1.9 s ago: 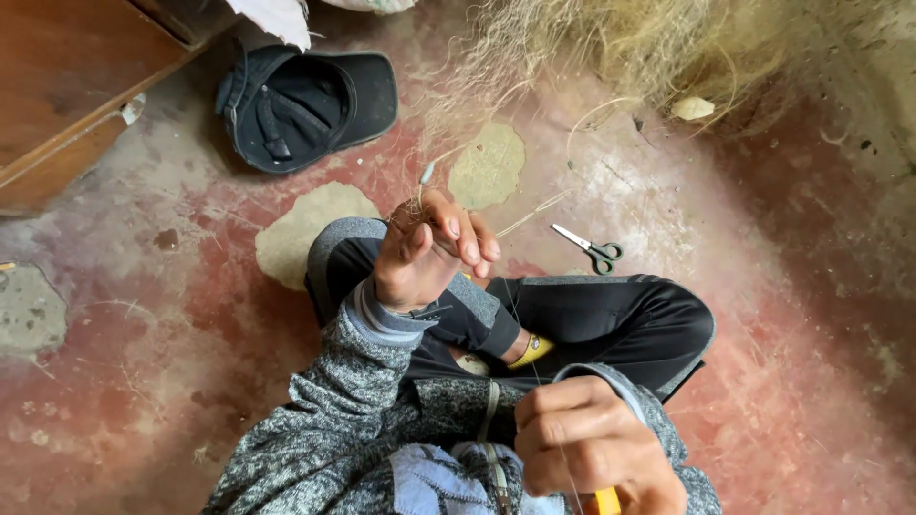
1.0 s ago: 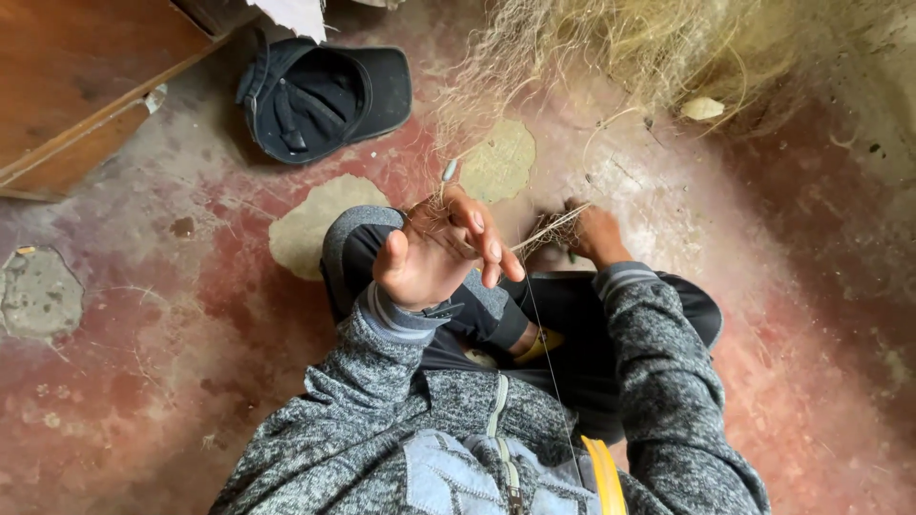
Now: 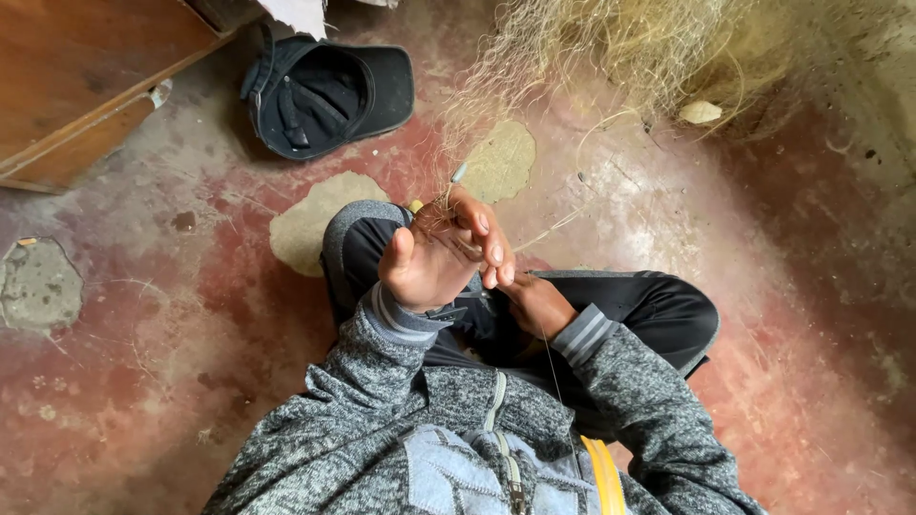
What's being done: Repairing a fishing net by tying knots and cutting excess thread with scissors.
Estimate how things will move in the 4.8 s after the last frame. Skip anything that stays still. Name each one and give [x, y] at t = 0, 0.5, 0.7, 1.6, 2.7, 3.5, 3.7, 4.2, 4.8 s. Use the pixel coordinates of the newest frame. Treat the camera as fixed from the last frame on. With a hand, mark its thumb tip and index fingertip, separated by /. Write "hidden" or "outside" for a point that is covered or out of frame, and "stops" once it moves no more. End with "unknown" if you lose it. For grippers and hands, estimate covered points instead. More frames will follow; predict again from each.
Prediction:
scissors with dark handles: [554, 270] [604, 318] [602, 300] [600, 312] [590, 313] [595, 237] [577, 248] [585, 270] [585, 270]
yellow netting needle: [605, 475] [605, 475] [605, 475] [605, 475] [605, 475] [605, 475] [605, 475] [512, 395] [495, 348]
pale nylon fishing net: [551, 50] [555, 56] [556, 60] [537, 72] [541, 82] [531, 76] [525, 72] [505, 82] [504, 91]
left hand: [394, 239]/[480, 231] [394, 243]/[471, 236] [397, 261]/[472, 247] [389, 307]/[466, 270] [387, 323]/[464, 283] [366, 317]/[455, 280] [350, 306]/[445, 274] [334, 294]/[422, 265] [336, 294]/[428, 253]
right hand: [508, 305]/[490, 284] [608, 348]/[621, 305] [625, 330]/[631, 291] [643, 336]/[643, 300] [660, 347]/[632, 308] [610, 261]/[605, 233] [590, 252]/[590, 241] outside [444, 276]/[466, 289]

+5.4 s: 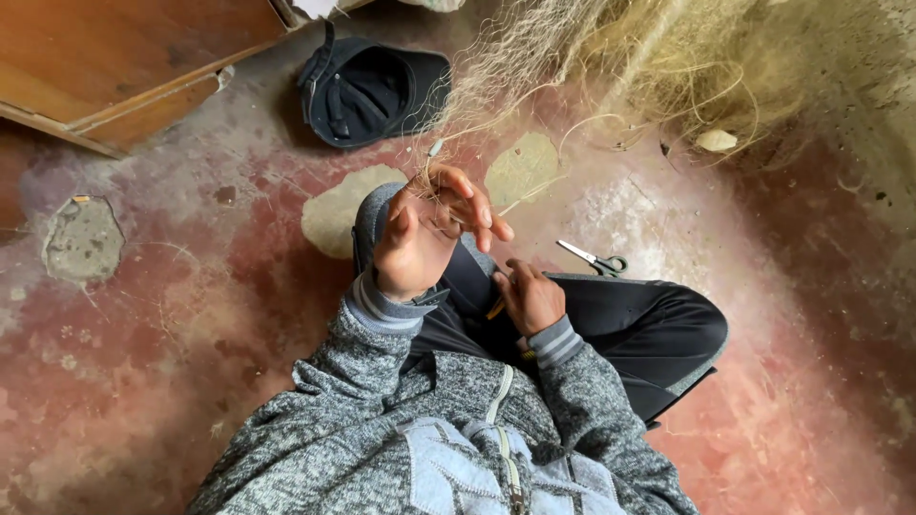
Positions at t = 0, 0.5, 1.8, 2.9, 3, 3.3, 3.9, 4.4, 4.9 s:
yellow netting needle: [497, 308] [578, 291] [643, 259] [575, 233] [560, 226] [571, 235] [576, 235] [670, 274] [744, 296]
pale nylon fishing net: [563, 53] [575, 55] [680, 66] [643, 76] [641, 78] [637, 76] [641, 84] [625, 85] [608, 87]
left hand: [405, 216]/[464, 193] [446, 208]/[469, 191] [556, 196]/[545, 191] [518, 231]/[519, 215] [527, 238]/[527, 219] [522, 235]/[525, 217] [539, 249]/[539, 221] [504, 225]/[506, 203] [479, 207]/[482, 190]
right hand: [497, 278]/[507, 265] [584, 265]/[572, 254] [690, 269]/[673, 273] [607, 244]/[600, 236] [590, 239]/[584, 230] [595, 245]/[595, 233] [599, 254]/[614, 247] [685, 291]/[679, 266] [754, 319]/[763, 294]

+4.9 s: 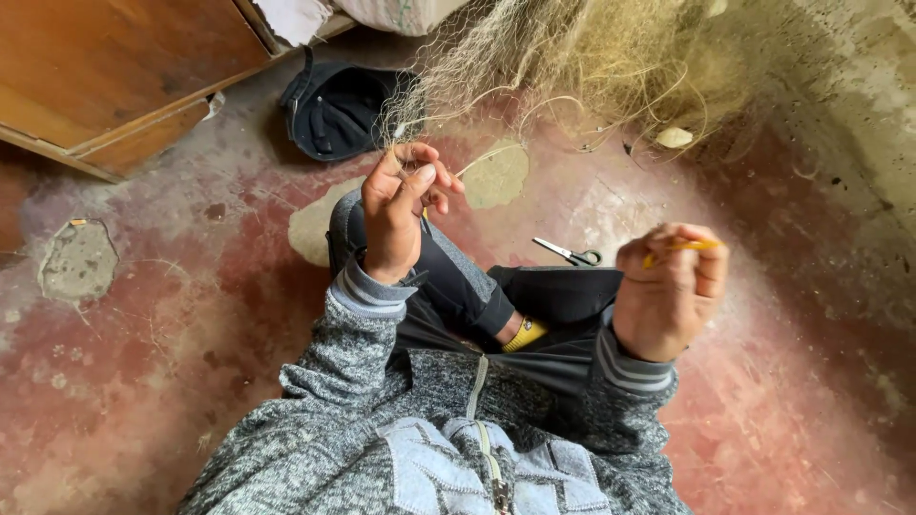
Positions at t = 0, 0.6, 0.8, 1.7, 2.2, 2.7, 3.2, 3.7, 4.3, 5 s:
yellow netting needle: [684, 248] [791, 256] [782, 250] [494, 261] [434, 328] [375, 395] [520, 200] [489, 194] [455, 206] [445, 179]
pale nylon fishing net: [527, 53] [517, 56] [511, 55] [506, 51] [506, 51] [513, 56] [504, 55] [501, 59] [500, 57] [482, 62]
left hand: [427, 167]/[431, 155] [429, 158]/[432, 154] [440, 164]/[443, 162] [450, 184]/[448, 170] [455, 176]/[449, 160] [472, 202]/[458, 174] [461, 203]/[455, 183] [452, 202]/[452, 190] [446, 199]/[446, 188] [440, 210]/[440, 188]
right hand: [681, 252]/[687, 229] [788, 265]/[798, 250] [780, 254]/[782, 233] [491, 271]/[481, 278] [432, 329]/[419, 328] [376, 397]/[361, 399] [519, 196]/[509, 179] [499, 192]/[489, 186] [466, 199]/[457, 189] [475, 166]/[450, 170]

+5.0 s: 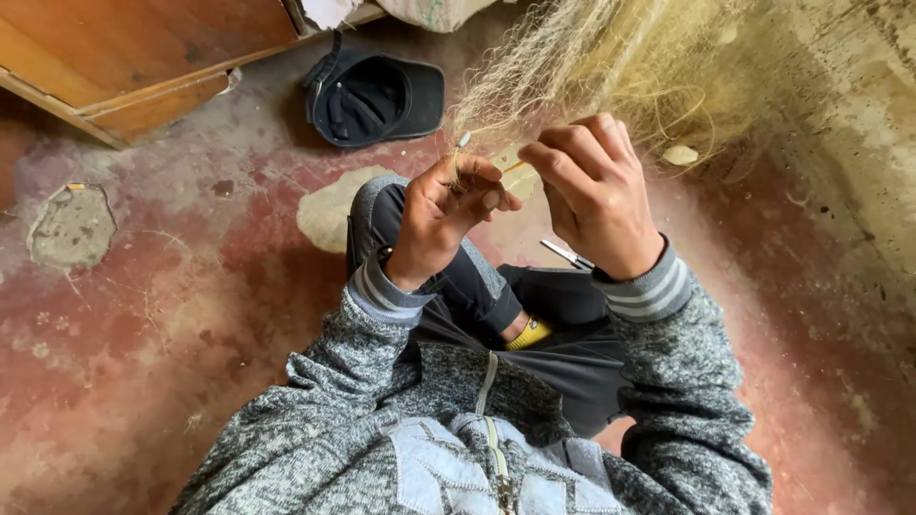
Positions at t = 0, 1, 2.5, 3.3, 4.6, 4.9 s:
yellow netting needle: [515, 166] [508, 193] [586, 188] [664, 173] [684, 133] [650, 150]
pale nylon fishing net: [561, 57] [557, 54] [543, 54] [528, 63] [547, 62] [539, 62]
left hand: [499, 198]/[499, 177] [495, 188]/[499, 164] [475, 179]/[469, 156] [488, 179]/[464, 157] [499, 178]/[476, 161] [501, 175]/[465, 146]
right hand: [547, 155]/[521, 158] [520, 190]/[517, 187] [570, 194]/[557, 169] [614, 166]/[605, 166] [625, 129]/[613, 133] [596, 139]/[585, 143]

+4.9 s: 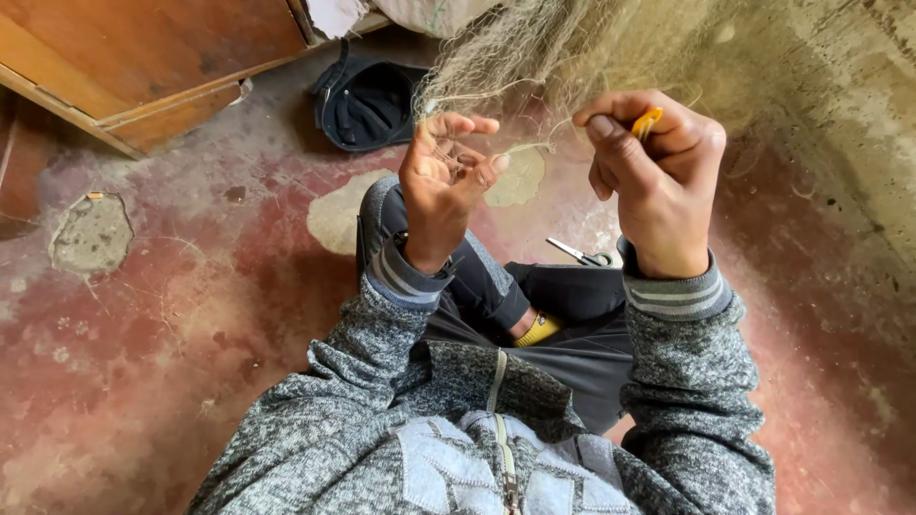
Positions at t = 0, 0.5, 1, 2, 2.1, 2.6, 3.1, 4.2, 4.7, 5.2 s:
yellow netting needle: [646, 123] [521, 191] [493, 93] [414, 73] [472, 43] [534, 129] [502, 128] [495, 138] [481, 146] [556, 207]
pale nylon fishing net: [537, 47] [534, 54] [621, 51] [623, 80] [500, 73] [524, 57] [522, 51] [518, 52] stops
left hand: [504, 159]/[468, 132] [491, 149]/[466, 126] [494, 154]/[474, 122] [461, 160]/[453, 91] [469, 131]/[457, 119] [471, 134]/[459, 120] [470, 128]/[458, 115] [472, 134]/[460, 126] stops
right hand: [593, 115]/[583, 120] [500, 188]/[475, 185] [471, 113]/[439, 114] [389, 85]/[430, 111] [434, 53]/[461, 36] [550, 125]/[522, 116] [511, 125]/[505, 123] [498, 138]/[509, 135] [488, 144]/[485, 130] [557, 206]/[551, 219]

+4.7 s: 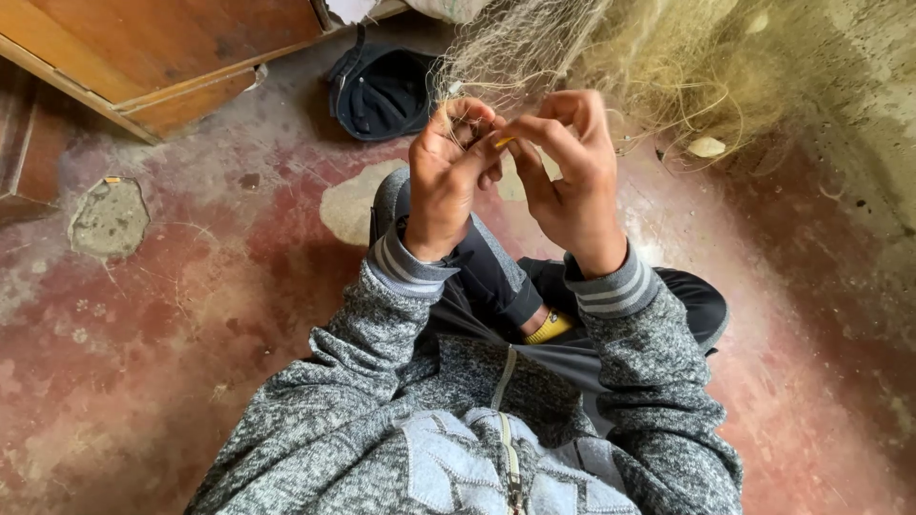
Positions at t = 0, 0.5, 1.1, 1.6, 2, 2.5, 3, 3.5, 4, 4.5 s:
yellow netting needle: [505, 142] [586, 209] [581, 128] [545, 187] [563, 144] [541, 147] [547, 142] [646, 219] [599, 232] [657, 193]
pale nylon fishing net: [551, 46] [547, 47] [553, 46] [559, 47] [558, 49] [554, 48] [554, 51] [563, 46] [602, 55] [603, 50]
left hand: [502, 132]/[489, 121] [501, 135]/[489, 119] [499, 137]/[484, 119] [506, 136]/[494, 122] [512, 141]/[500, 123] [510, 140]/[497, 126] [513, 140]/[500, 130] [503, 125]/[508, 115] [548, 129]/[549, 133] [537, 114]/[541, 131]
right hand: [513, 139]/[510, 124] [588, 208]/[580, 221] [587, 127]/[570, 136] [562, 189]/[548, 196] [548, 136]/[544, 142] [530, 147]/[545, 141] [532, 148]/[536, 149] [613, 221]/[616, 212] [572, 226]/[561, 221] [642, 176]/[632, 179]

